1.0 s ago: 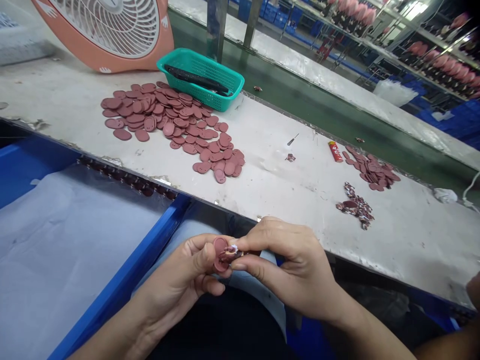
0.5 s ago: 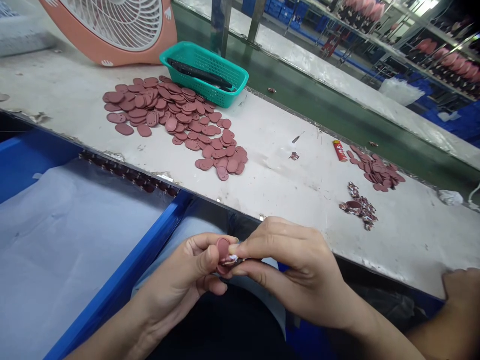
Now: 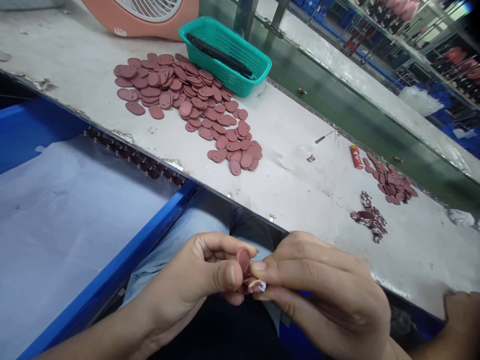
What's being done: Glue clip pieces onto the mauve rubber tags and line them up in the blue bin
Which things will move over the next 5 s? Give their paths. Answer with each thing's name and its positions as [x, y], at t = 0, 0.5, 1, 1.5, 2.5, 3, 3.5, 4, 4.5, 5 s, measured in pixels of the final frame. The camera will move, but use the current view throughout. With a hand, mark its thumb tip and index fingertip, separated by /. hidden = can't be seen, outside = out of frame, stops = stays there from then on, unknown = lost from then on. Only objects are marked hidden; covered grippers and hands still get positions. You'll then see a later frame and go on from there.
mauve oval rubber tag: [243, 267] [237, 261] [237, 262] [237, 257] [193, 196] hidden hidden hidden hidden hidden
maroon and white clip piece: [256, 286] [248, 269] [248, 268] [245, 265] [178, 203] hidden hidden hidden hidden hidden
clear glue bottle with needle tip: [299, 156] [299, 156] [299, 156] [299, 156] [299, 156] [299, 156] [299, 156] [299, 156] [292, 157] [249, 217]
mauve oval rubber tag: [220, 156] [220, 156] [220, 156] [220, 156] [220, 156] [220, 156] [220, 156] [220, 156] [215, 161] [216, 216]
left hand: [253, 270]/[259, 266] [240, 251]/[252, 258] [243, 249]/[250, 265] [245, 251]/[251, 260] [193, 206]/[190, 212] [152, 180]/[148, 181] [161, 183]/[155, 181] [156, 175]/[149, 178] [224, 198]/[224, 168] [197, 217]/[208, 220]
right hand: [264, 289]/[255, 282] [249, 284]/[246, 264] [256, 279]/[246, 267] [250, 275]/[244, 267] [194, 213]/[184, 203] [236, 222]/[230, 217] [243, 221]/[237, 216] [253, 220]/[248, 215] [277, 160]/[289, 155] [233, 214]/[239, 211]

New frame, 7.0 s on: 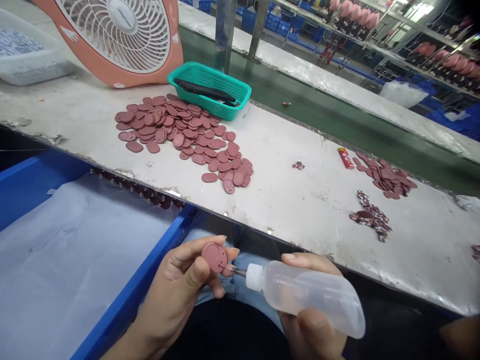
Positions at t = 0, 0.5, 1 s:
clear glue bottle with needle tip: [307, 294] [301, 290] [300, 286]
right hand: [304, 320]/[289, 261] [306, 300]/[280, 261] [287, 267]/[270, 257]

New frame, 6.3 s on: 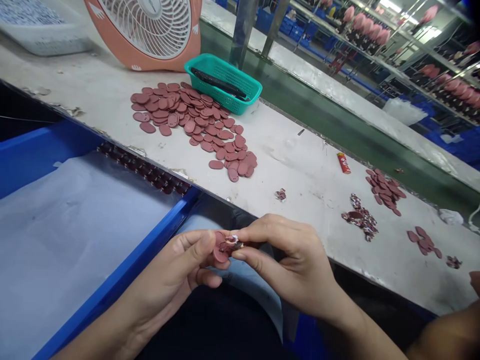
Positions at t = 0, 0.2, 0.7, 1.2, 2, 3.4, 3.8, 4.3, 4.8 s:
mauve oval rubber tag: [221, 248] [221, 247] [222, 246] [222, 249] [221, 251] [215, 250] [215, 234] [174, 207] hidden
maroon and white clip piece: [233, 243] [233, 245] [233, 243] [230, 252] [233, 266] [222, 255] [220, 239] [163, 217] hidden
left hand: [221, 235]/[224, 255] [220, 234]/[223, 256] [220, 233]/[225, 253] [224, 236]/[234, 248] [231, 238]/[232, 264] [221, 232]/[229, 256] [200, 219]/[223, 229] [173, 215]/[172, 225] [169, 197]/[163, 199]
right hand: [234, 254]/[229, 242] [237, 255]/[230, 246] [238, 252]/[228, 246] [239, 258]/[226, 253] [242, 262]/[231, 259] [228, 260]/[219, 249] [226, 245]/[219, 234] [175, 222]/[168, 214] [232, 216]/[223, 210]

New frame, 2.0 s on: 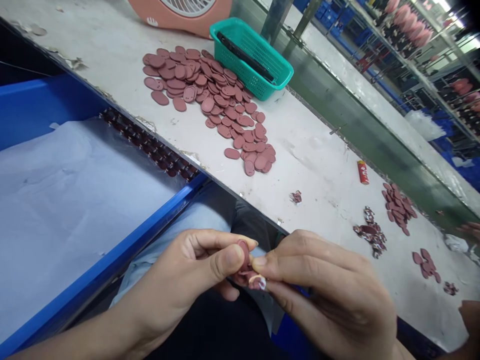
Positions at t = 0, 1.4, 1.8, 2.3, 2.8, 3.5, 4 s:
mauve oval rubber tag: [241, 260] [231, 255] [232, 235] [183, 194] hidden hidden hidden
maroon and white clip piece: [256, 282] [242, 266] [240, 245] [169, 205] hidden hidden hidden
left hand: [257, 248]/[251, 276] [240, 236]/[244, 263] [217, 217]/[236, 228] [182, 204]/[178, 215] [173, 180]/[167, 181] [174, 181]/[167, 181] [166, 174]/[160, 172]
right hand: [265, 277]/[255, 274] [249, 273]/[240, 257] [246, 252]/[240, 239] [182, 211]/[176, 202] [245, 214]/[238, 206] [255, 215]/[251, 210] [259, 215]/[255, 212]

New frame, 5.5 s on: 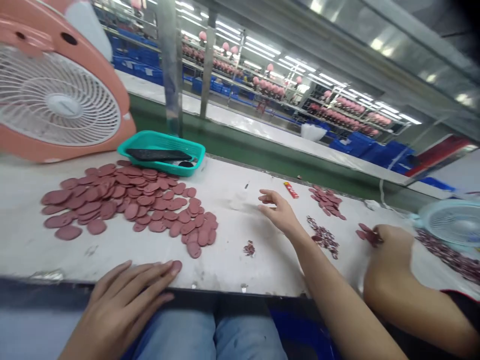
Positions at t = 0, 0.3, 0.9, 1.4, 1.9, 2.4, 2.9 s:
clear glue bottle with needle tip: [239, 201] [239, 200] [224, 316] [261, 331] outside outside outside
mauve oval rubber tag: [175, 267] [164, 284] [188, 350] outside outside outside outside
left hand: [158, 292]/[176, 270] [161, 286]/[163, 279] outside/[184, 340] outside/[158, 332] outside/[177, 354] outside/[175, 351] outside/[174, 351]
right hand: [254, 204]/[258, 191] [233, 203]/[236, 198] [196, 338]/[208, 306] [251, 349]/[246, 310] outside/[242, 352] outside/[235, 345] outside/[242, 341]

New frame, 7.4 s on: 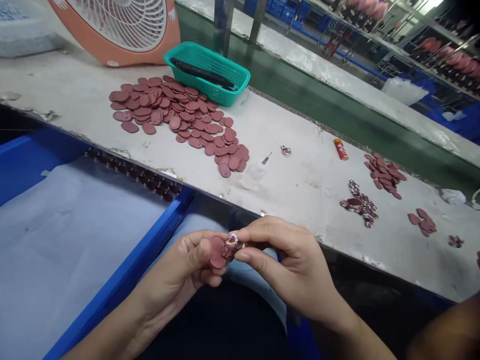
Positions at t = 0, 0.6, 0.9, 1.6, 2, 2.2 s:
maroon and white clip piece: [232, 245] [228, 250] [225, 257] [220, 264] stops
right hand: [235, 255]/[230, 243] [230, 258]/[223, 248] [231, 263]/[222, 253] [227, 269]/[217, 262] [225, 272]/[213, 253] [221, 270]/[214, 259]

